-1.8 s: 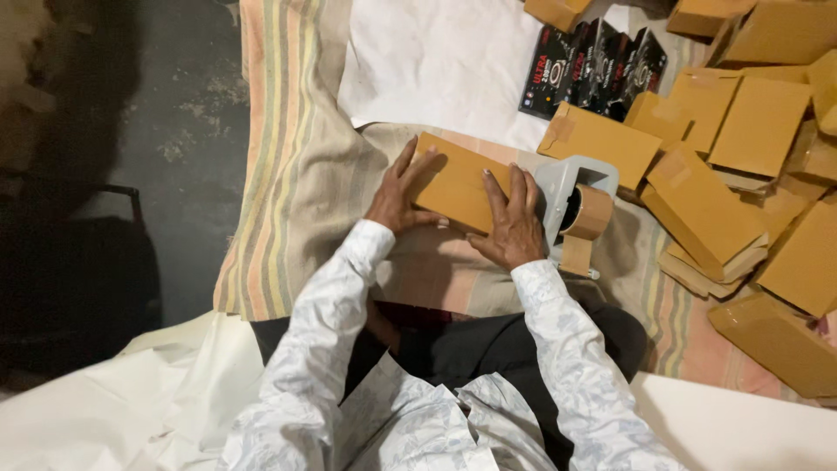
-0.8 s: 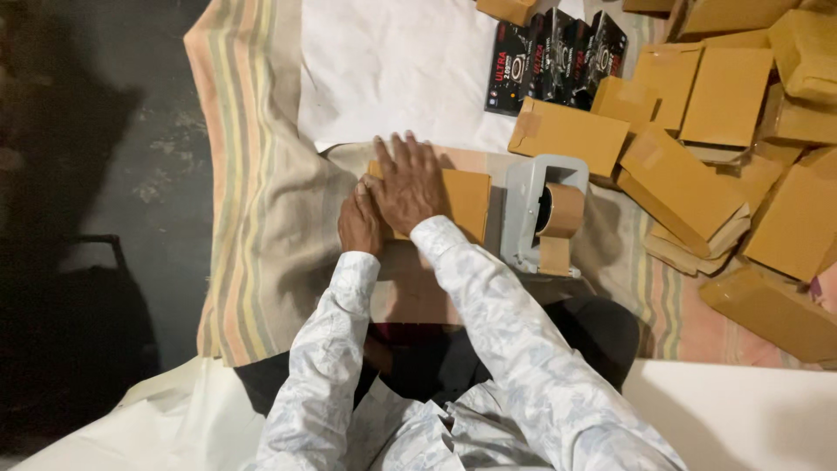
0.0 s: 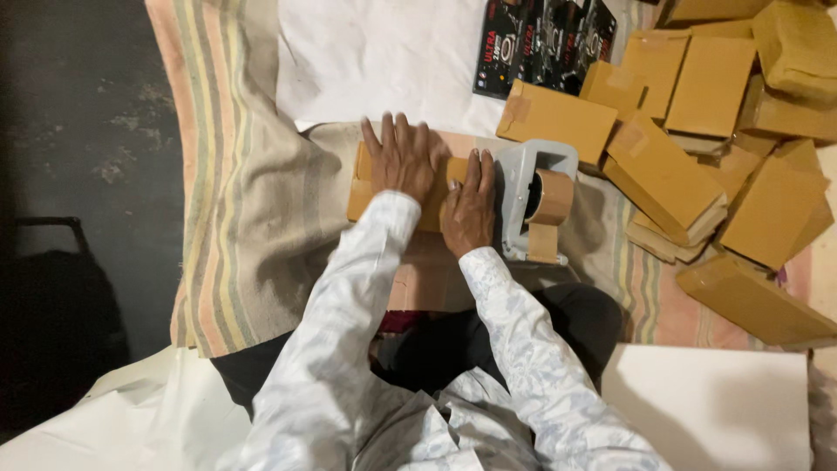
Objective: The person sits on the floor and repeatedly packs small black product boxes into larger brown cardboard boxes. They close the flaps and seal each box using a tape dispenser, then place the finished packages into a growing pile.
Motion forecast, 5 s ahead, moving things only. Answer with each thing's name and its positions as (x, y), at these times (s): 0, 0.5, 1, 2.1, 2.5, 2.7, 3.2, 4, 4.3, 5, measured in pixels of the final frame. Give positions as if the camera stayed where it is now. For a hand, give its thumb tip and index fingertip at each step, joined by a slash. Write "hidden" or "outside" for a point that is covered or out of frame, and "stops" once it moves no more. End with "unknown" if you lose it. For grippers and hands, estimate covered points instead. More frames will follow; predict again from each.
brown cardboard box: (416, 190) (414, 200) (434, 222) (430, 192) (430, 177) (417, 167) (415, 160) (431, 200) (480, 6) outside
left hand: (444, 148)/(423, 129) (454, 198)/(452, 150) (400, 269)/(446, 196) (404, 221)/(416, 175) (414, 166)/(384, 115) (379, 151)/(346, 124) (361, 148)/(348, 152) (334, 167)/(353, 155) (392, 248)/(398, 244) (384, 244)/(386, 246)
right hand: (455, 186)/(477, 152) (432, 253)/(458, 177) (451, 271)/(459, 191) (446, 239)/(450, 175) (446, 185)/(483, 134) (434, 180)/(456, 141) (399, 152)/(407, 105) (479, 241)/(461, 243) (496, 38)/(487, 38) (381, 303)/(364, 284)

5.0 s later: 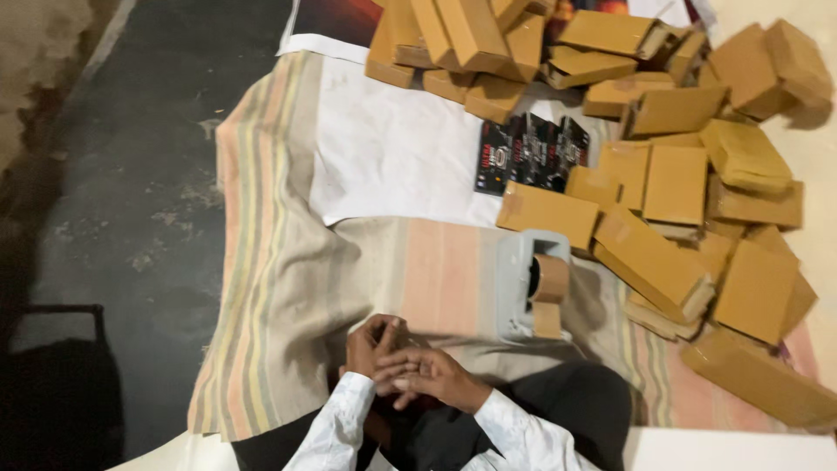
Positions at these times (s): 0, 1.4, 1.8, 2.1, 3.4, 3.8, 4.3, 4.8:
left hand: (395, 324)/(396, 326) (438, 289)/(427, 300) (438, 289)/(427, 299) (439, 289)/(427, 299) (432, 288)/(421, 298) (433, 288)/(421, 296) (434, 289)/(425, 295) (431, 286)/(422, 288)
right hand: (399, 379)/(381, 362) (425, 411)/(437, 405) (423, 412)/(440, 407) (423, 412)/(433, 403) (418, 439)/(440, 435) (476, 438)/(484, 445) (465, 429)/(471, 432) (450, 436)/(460, 430)

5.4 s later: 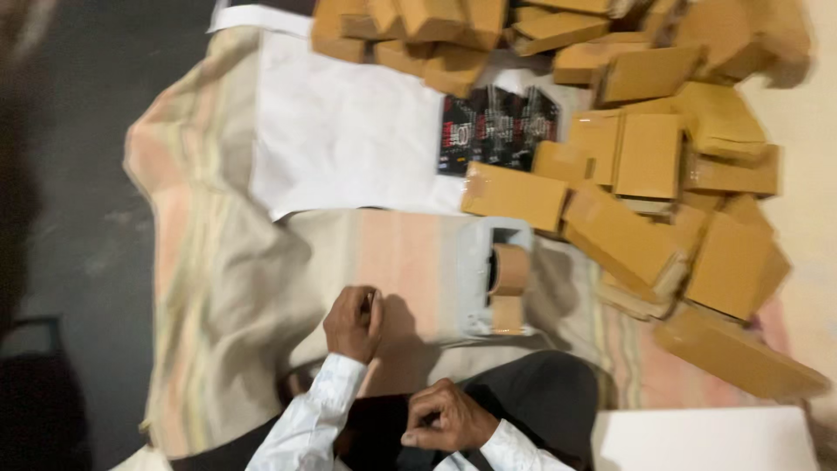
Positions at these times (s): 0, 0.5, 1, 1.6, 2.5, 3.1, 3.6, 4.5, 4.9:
yellowish taped cardboard box: (719, 122) (719, 122) (719, 122) (782, 114) (385, 279) (372, 285) (372, 287) (368, 292) (375, 287)
left hand: (378, 293)/(372, 293) (418, 283)/(408, 284) (417, 275)/(405, 277) (407, 282)/(400, 277) (387, 298)/(357, 264) (359, 343)/(355, 333) (363, 307)/(355, 272) (347, 284)/(356, 243) (356, 284)/(348, 254)
right hand: (409, 440)/(418, 433) (565, 199)/(560, 188) (667, 161)/(691, 148) (771, 155)/(797, 149) (447, 256)/(435, 248) (421, 242)/(429, 238) (395, 273)/(404, 238) (401, 258)/(423, 253) (378, 307)/(377, 284)

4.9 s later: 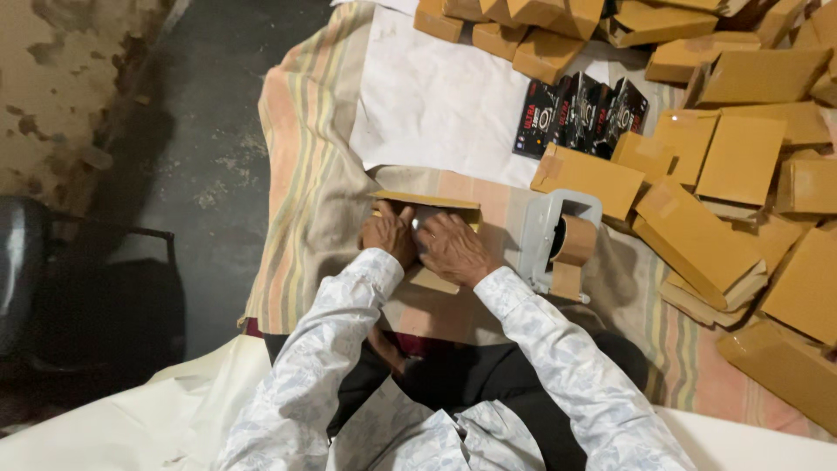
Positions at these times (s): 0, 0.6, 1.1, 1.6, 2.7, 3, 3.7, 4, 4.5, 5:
yellowish taped cardboard box: (425, 239) (467, 242) (462, 243) (457, 241) (442, 235) (445, 230) (449, 233) (424, 234) (421, 220) (430, 221)
black product box: (628, 111) (628, 111) (628, 111) (628, 111) (594, 113) (609, 56) (467, 216) (430, 214) (420, 216) (430, 225)
left hand: (406, 239)/(401, 212) (437, 236)/(444, 210) (464, 267)/(475, 219) (457, 261)/(469, 215) (450, 270)/(453, 214) (484, 275)/(457, 205) (435, 247)/(433, 234) (383, 219)/(383, 204) (381, 199)/(376, 201) (416, 225)/(427, 184)
right hand: (425, 259)/(426, 239) (479, 264)/(484, 251) (496, 244)/(490, 233) (578, 131)/(602, 118) (581, 137)/(613, 136) (615, 85)/(611, 86) (460, 272)/(481, 203) (445, 264)/(457, 181) (452, 259)/(435, 202) (459, 250)/(441, 192)

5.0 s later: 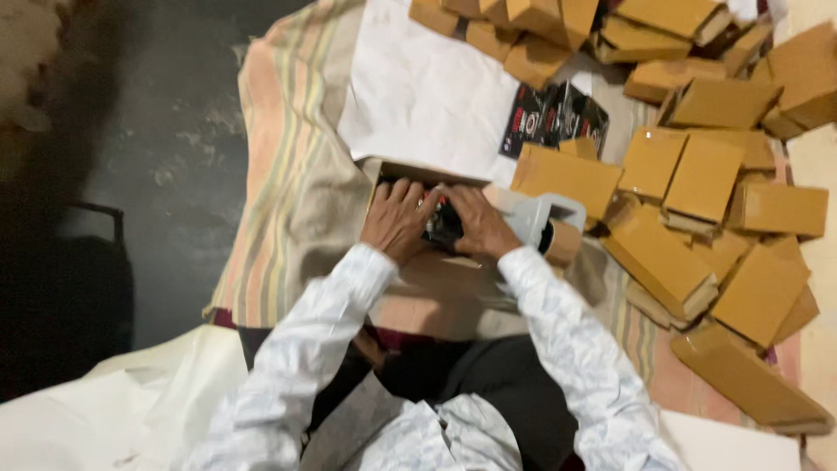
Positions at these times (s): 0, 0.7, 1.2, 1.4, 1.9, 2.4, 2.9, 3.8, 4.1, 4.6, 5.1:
yellowish taped cardboard box: (432, 215) (427, 203) (429, 201) (430, 201) (439, 202) (434, 200) (434, 208) (444, 206) (469, 219) stops
black product box: (432, 218) (434, 205) (435, 203) (436, 203) (447, 205) (431, 200) (436, 207) hidden hidden hidden hidden
left hand: (415, 217)/(430, 176) (418, 242)/(425, 172) (429, 238)/(431, 167) (425, 239)/(428, 168) (420, 217)/(434, 178) (444, 221)/(447, 219) (446, 267)/(438, 200) (450, 251)/(485, 201) (470, 259)/(514, 217) (506, 280)/(540, 235) (510, 285)/(547, 208)
right hand: (456, 246)/(443, 186) (468, 239)/(483, 182) (461, 213)/(470, 183) (450, 211)/(455, 181) (505, 213)/(519, 173) (481, 209)/(481, 204) (461, 258)/(462, 217) (489, 309)/(492, 296) (559, 317)/(562, 308) (570, 275)/(562, 279) (551, 264)/(552, 281)

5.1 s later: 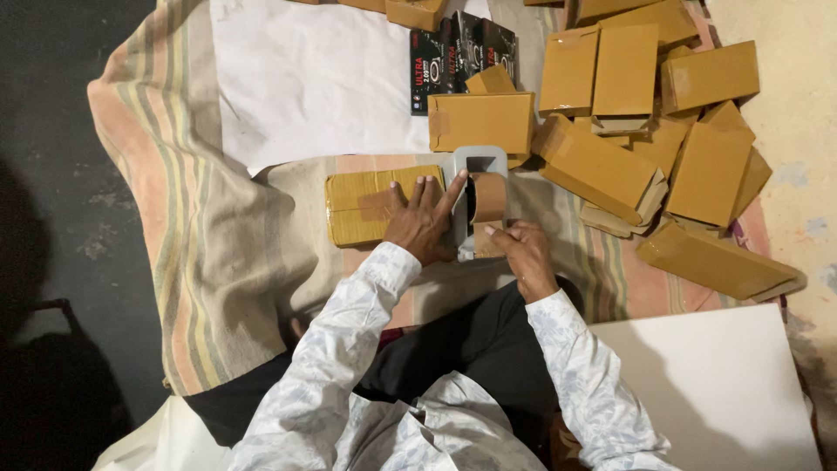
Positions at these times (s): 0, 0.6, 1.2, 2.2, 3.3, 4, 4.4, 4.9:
strip of brown tape: (489, 239) (499, 263) (492, 277) (383, 221) (386, 210) hidden hidden hidden
left hand: (455, 264)/(462, 174) (455, 261)/(462, 171) (457, 267)/(454, 172) (383, 240)/(365, 192) (381, 257)/(354, 201) (386, 235)/(370, 186) (402, 243)/(367, 166) (376, 245)/(364, 172)
right hand: (490, 228)/(497, 245) (505, 259)/(503, 268) (495, 274)/(490, 282) (389, 218)/(405, 222) (381, 200)/(413, 158) (364, 234)/(387, 184) (370, 182)/(392, 145) (379, 247)/(382, 186)

